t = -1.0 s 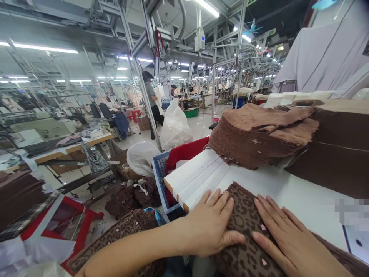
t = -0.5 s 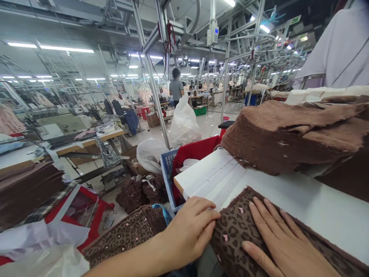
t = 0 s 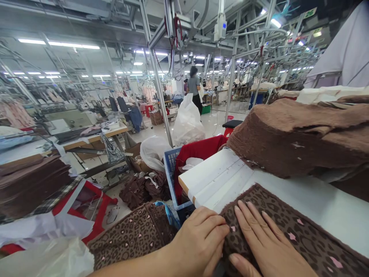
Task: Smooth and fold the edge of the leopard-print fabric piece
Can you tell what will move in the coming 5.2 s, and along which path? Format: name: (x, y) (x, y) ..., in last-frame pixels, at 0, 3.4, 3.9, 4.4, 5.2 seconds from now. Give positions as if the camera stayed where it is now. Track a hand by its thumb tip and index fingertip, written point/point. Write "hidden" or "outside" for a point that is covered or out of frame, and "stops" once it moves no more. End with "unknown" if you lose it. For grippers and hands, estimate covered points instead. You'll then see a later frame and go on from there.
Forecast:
brown leopard-print fabric piece: (283, 240) outside outside (326, 273) (293, 226)
left hand: (224, 240)/(233, 232) (288, 227)/(275, 219) (287, 207)/(296, 205) (305, 219)/(313, 210) (231, 227)/(243, 232)
right hand: (232, 254)/(241, 212) outside outside/(350, 237) (349, 260)/(329, 222) (280, 225)/(255, 220)

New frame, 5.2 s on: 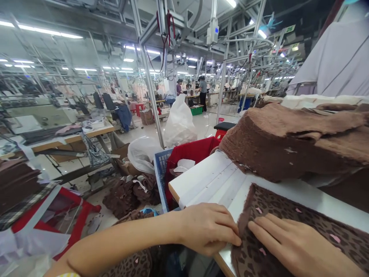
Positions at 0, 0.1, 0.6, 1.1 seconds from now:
brown leopard-print fabric piece: (291, 240) (287, 237) (286, 232) (281, 230)
right hand: (277, 239)/(251, 233) (275, 235)/(251, 224) (269, 212)/(258, 204) (262, 197)/(256, 187)

